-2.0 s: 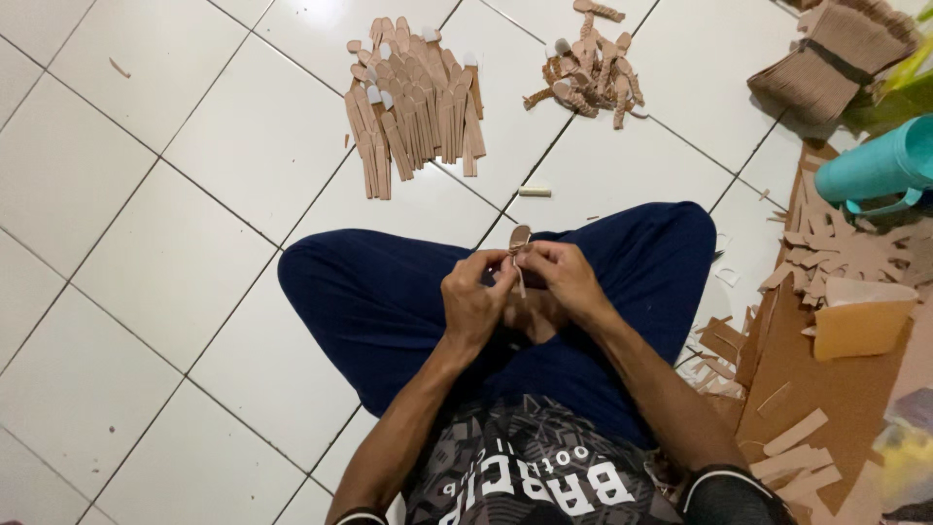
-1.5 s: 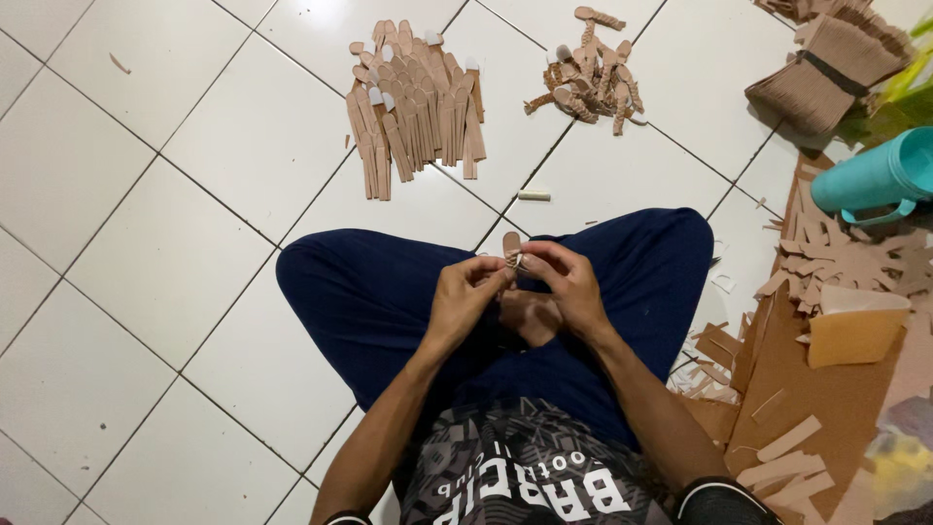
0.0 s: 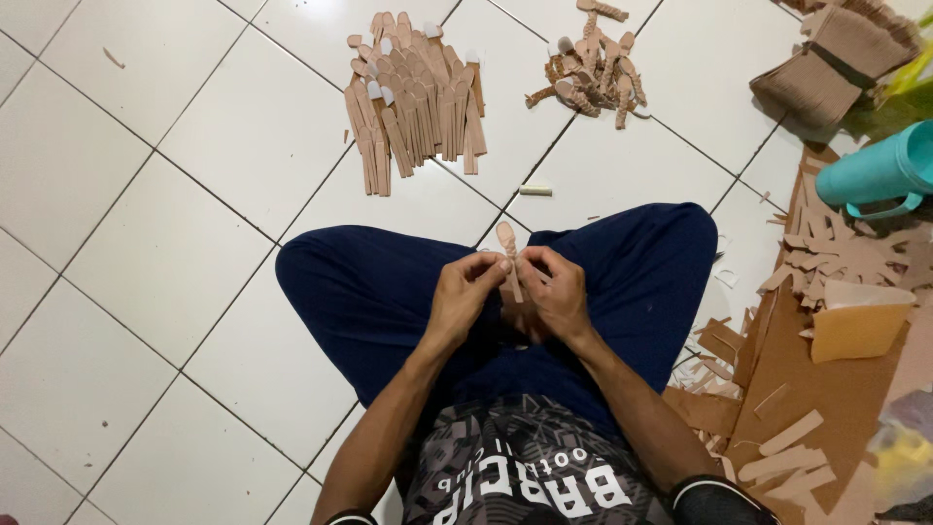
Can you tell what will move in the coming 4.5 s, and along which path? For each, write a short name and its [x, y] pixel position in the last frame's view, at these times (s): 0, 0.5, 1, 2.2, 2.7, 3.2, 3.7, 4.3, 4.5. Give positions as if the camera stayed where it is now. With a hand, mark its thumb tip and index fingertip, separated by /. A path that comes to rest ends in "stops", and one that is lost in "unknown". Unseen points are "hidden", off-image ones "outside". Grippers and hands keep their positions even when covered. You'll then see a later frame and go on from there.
left hand: [505, 264]/[511, 268] [504, 267]/[500, 259] [504, 268]/[502, 263] [502, 265]/[502, 259] [504, 268]/[503, 265] [498, 258]/[496, 254] [502, 264]/[496, 261] [500, 263]/[498, 256] [503, 268]/[496, 243]

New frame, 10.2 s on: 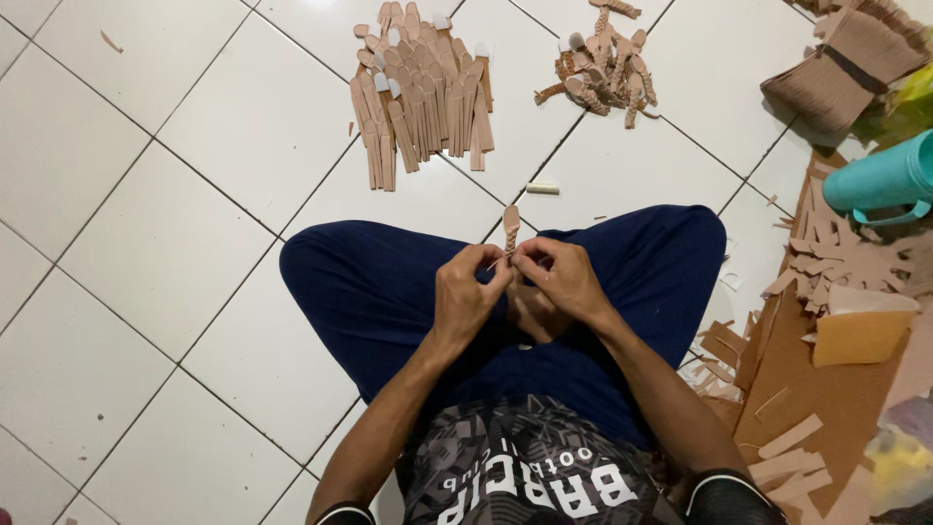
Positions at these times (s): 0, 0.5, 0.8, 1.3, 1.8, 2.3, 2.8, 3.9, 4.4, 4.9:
tan braided leather strap: [510, 239] [499, 228] [491, 219] [507, 220] [509, 216] [516, 216] [538, 273] [483, 233] [501, 252] [518, 275]
small cream-colored tube: [544, 188] [544, 188] [544, 188] [544, 188] [544, 188] [544, 188] [544, 188] [536, 188] [562, 220] [550, 236]
left hand: [505, 259]/[497, 250] [503, 247]/[507, 243] [491, 238]/[494, 236] [501, 236]/[500, 233] [508, 231]/[513, 231] [517, 231]/[501, 225] [529, 282]/[530, 268] [484, 236]/[493, 237] [508, 250]/[509, 253] [518, 276]/[517, 265]
right hand: [518, 259]/[515, 256] [519, 244]/[518, 236] [506, 237]/[504, 234] [516, 237]/[515, 238] [516, 226]/[515, 224] [522, 229]/[520, 227] [543, 271]/[542, 268] [517, 185]/[522, 180] [571, 204]/[554, 205] [529, 243]/[530, 235]

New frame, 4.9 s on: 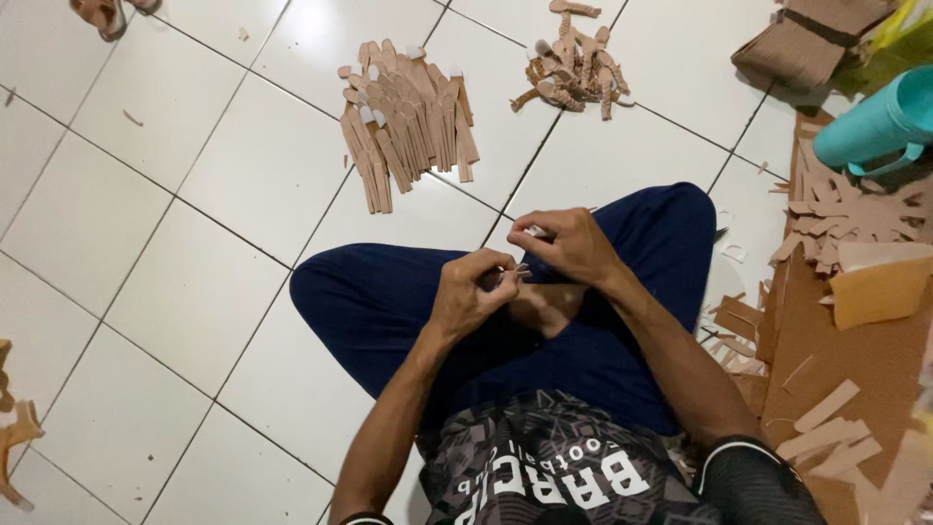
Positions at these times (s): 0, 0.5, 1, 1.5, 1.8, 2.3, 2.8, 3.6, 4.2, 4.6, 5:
tan braided leather strap: [510, 273] [478, 242] [472, 240] [532, 279] [530, 280] [518, 257] [511, 253] [506, 244] [528, 261] hidden hidden
small cream-colored tube: [536, 232] [536, 274] [557, 284] [551, 238] [553, 249] [556, 256] [554, 266] [547, 268] [548, 263] [559, 274] [519, 315]
left hand: [510, 273]/[508, 264] [482, 239]/[485, 240] [465, 232]/[474, 231] [527, 280]/[523, 270] [524, 281]/[522, 268] [516, 267]/[513, 256] [506, 260]/[505, 245] [505, 249]/[498, 238] [529, 269]/[499, 224] [548, 290]/[539, 239] [535, 325]/[519, 252]
right hand: [516, 241]/[517, 233] [511, 272]/[509, 264] [530, 282]/[525, 277] [529, 254]/[528, 245] [531, 264]/[525, 255] [529, 255]/[521, 248] [519, 259]/[517, 256] [523, 263]/[522, 268] [566, 242]/[541, 236] [553, 280]/[548, 263] [528, 319]/[522, 304]

